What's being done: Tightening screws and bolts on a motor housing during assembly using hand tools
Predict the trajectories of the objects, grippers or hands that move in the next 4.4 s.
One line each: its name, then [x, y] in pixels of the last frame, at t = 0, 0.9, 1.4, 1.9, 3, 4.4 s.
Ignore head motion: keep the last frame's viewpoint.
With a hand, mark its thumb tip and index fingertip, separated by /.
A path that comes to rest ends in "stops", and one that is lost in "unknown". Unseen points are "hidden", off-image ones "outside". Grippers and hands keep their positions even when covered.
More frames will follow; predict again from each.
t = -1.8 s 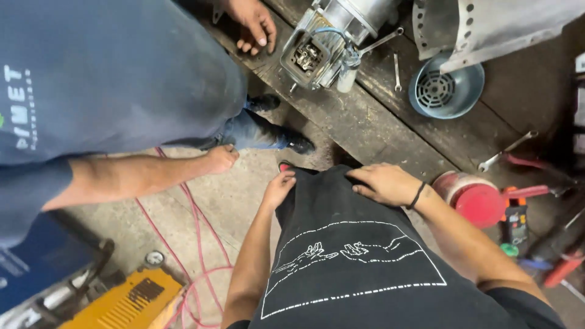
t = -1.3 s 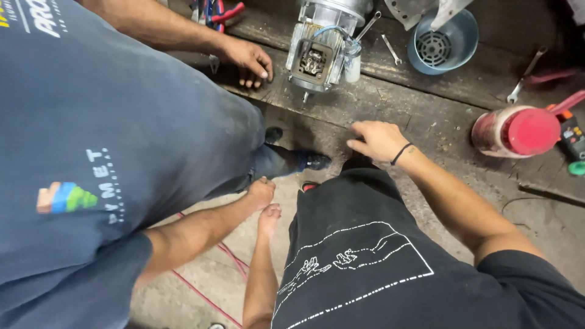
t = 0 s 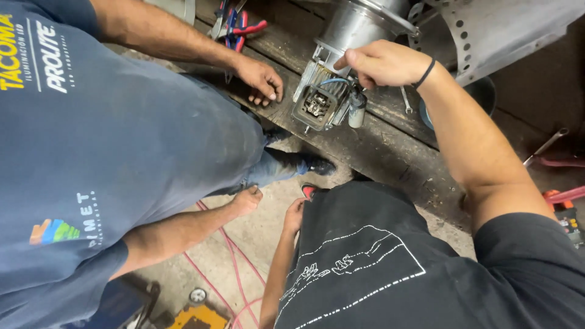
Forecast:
small silver combination wrench: [405, 99] [404, 86] [405, 91] [384, 144] [340, 167] [336, 141]
left hand: [306, 201]/[309, 199] [302, 201]/[303, 199] [292, 210]/[294, 207] [287, 205]/[288, 201] [337, 169]/[337, 165] [333, 135]/[297, 106]
right hand: [344, 59]/[356, 86] [393, 110]/[406, 95] [406, 108]/[411, 104] [381, 151]/[395, 150] [347, 166]/[344, 161] [347, 146]/[344, 137]

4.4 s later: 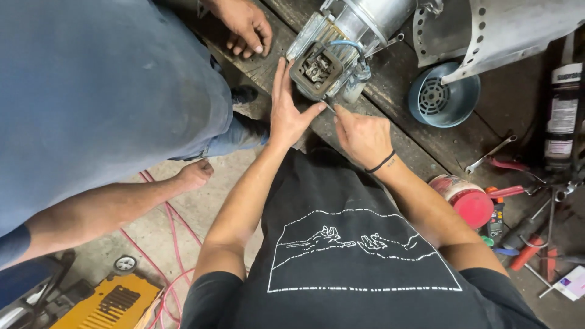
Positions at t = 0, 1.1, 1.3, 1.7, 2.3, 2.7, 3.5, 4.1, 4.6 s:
small silver combination wrench: [333, 111] [346, 119] [358, 120] [379, 121] stops
larger silver combination wrench: [385, 46] [385, 46] [385, 46] [385, 46] [353, 123] [335, 109] [329, 107] [343, 112] [326, 109]
left hand: [325, 104]/[291, 61] [313, 103]/[292, 63] [300, 116]/[288, 87] [332, 154]/[337, 140] [319, 141]/[320, 127] [323, 113]/[327, 105] [322, 103]/[328, 103] [308, 101]/[312, 108] [307, 98]/[281, 57]
right hand: [338, 118]/[338, 108] [341, 122]/[336, 114] [367, 130]/[365, 128] [382, 86]/[383, 71] [358, 137]/[363, 131] [339, 120]/[336, 110] [335, 116]/[333, 106] [336, 119]/[328, 115] [312, 107]/[331, 117]

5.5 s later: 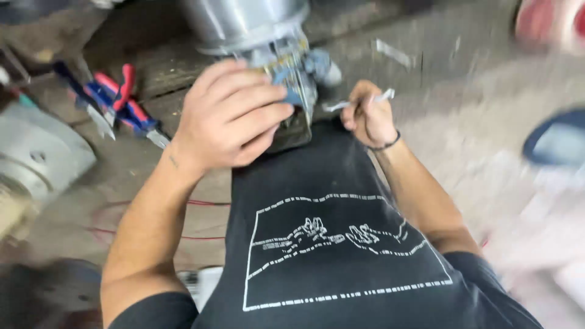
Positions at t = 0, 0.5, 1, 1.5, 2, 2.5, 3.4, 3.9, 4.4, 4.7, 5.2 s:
larger silver combination wrench: [358, 101] [339, 106] [335, 105] [355, 137] [334, 107] [352, 130] [315, 137] [326, 115] [331, 116] [315, 114] [331, 110]
left hand: [279, 118]/[287, 106] [293, 139]/[311, 102] [288, 139]/[308, 109] [284, 137]/[306, 109] [284, 137]/[306, 109] [283, 133]/[306, 107] [278, 128]/[306, 106] [275, 130]/[305, 114] [281, 127]/[301, 110] [284, 115]/[301, 99] [287, 135]/[326, 125]
right hand: [371, 97]/[354, 101] [355, 88]/[328, 99] [342, 87]/[322, 100] [366, 128]/[339, 127] [346, 87]/[322, 100] [359, 118]/[334, 122] [311, 133]/[310, 116] [310, 111]/[315, 101] [307, 105]/[312, 102] [308, 105]/[313, 104] [312, 97]/[314, 94]

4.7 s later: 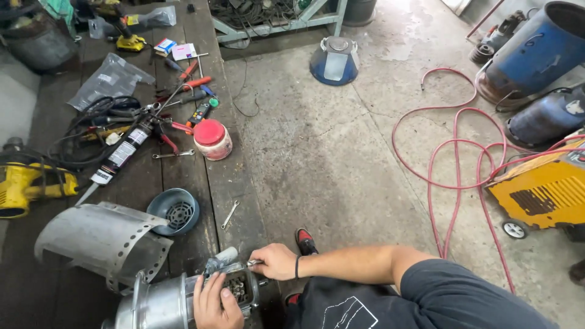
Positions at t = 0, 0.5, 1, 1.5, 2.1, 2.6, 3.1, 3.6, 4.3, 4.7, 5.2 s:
larger silver combination wrench: [253, 263] [254, 251] [249, 250] [253, 254] [255, 252] [260, 253] [254, 249] [288, 282] [278, 292] [263, 318] [263, 324]
left hand: [221, 288]/[222, 276] [259, 284]/[242, 259] [295, 297]/[296, 288] [276, 291]/[278, 286] [288, 284]/[288, 281] [297, 290]/[297, 284] [288, 267]/[287, 262] [286, 289]/[283, 284] [271, 322]/[265, 316] [260, 325]/[261, 316] outside
right hand: [249, 268]/[252, 264] [248, 265]/[248, 263] [247, 272]/[247, 263] [249, 272]/[250, 266] [254, 263]/[251, 260] [252, 268]/[249, 263] [254, 270]/[253, 263] [290, 286]/[281, 286] [276, 296]/[277, 292] [260, 325]/[266, 321] outside

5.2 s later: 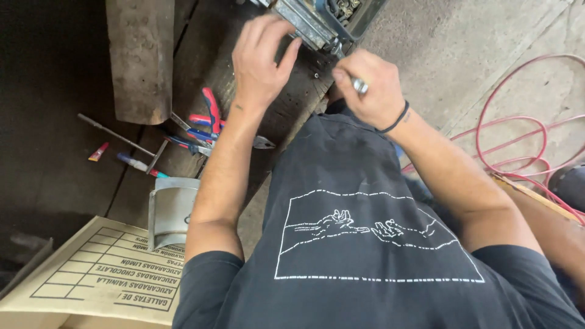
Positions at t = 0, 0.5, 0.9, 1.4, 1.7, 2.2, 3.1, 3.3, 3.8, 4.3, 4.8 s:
larger silver combination wrench: [349, 69] [363, 64] [348, 70] [330, 74] [316, 68] [375, 56] [364, 78] [366, 66] [321, 72] [383, 75] [383, 45]
left hand: [301, 37]/[295, 29] [321, 32]/outside [325, 37]/outside [330, 37]/[312, 3] [326, 33]/[296, 27] [328, 38]/[314, 9] [328, 42]/[311, 10] [329, 40]/[312, 7] [328, 40]/[310, 8] [309, 56]/[308, 43] [354, 50]/[343, 47]
right hand: [333, 72]/[337, 77] [359, 73]/[348, 79] [339, 71]/[338, 77] [314, 81]/[323, 79] [318, 77]/[316, 86] [375, 59]/[361, 68] [350, 86]/[348, 90] [358, 71]/[355, 78] [304, 91]/[314, 89] [375, 85]/[374, 76] [386, 51]/[377, 52]

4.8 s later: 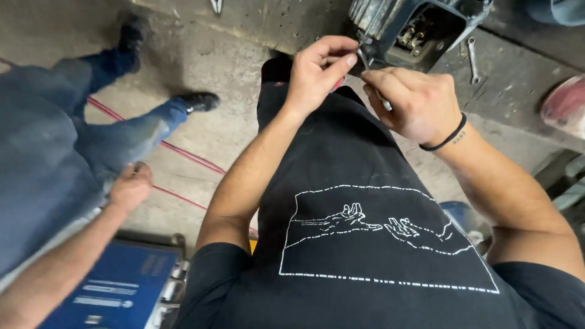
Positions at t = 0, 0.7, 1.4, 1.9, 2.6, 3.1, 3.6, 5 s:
larger silver combination wrench: [374, 78] [366, 47] hidden hidden [378, 60] [354, 45] hidden [379, 60]
left hand: [354, 56]/[354, 42] [356, 53]/[352, 36] [365, 47]/[360, 29] [361, 68]/[355, 52] [377, 60]/[365, 42] [373, 55]/[357, 28] [372, 39]/[363, 37] [367, 49]/[366, 35]
right hand: [369, 83]/[366, 75] [383, 60]/[371, 52] [357, 43]/[372, 33] unknown

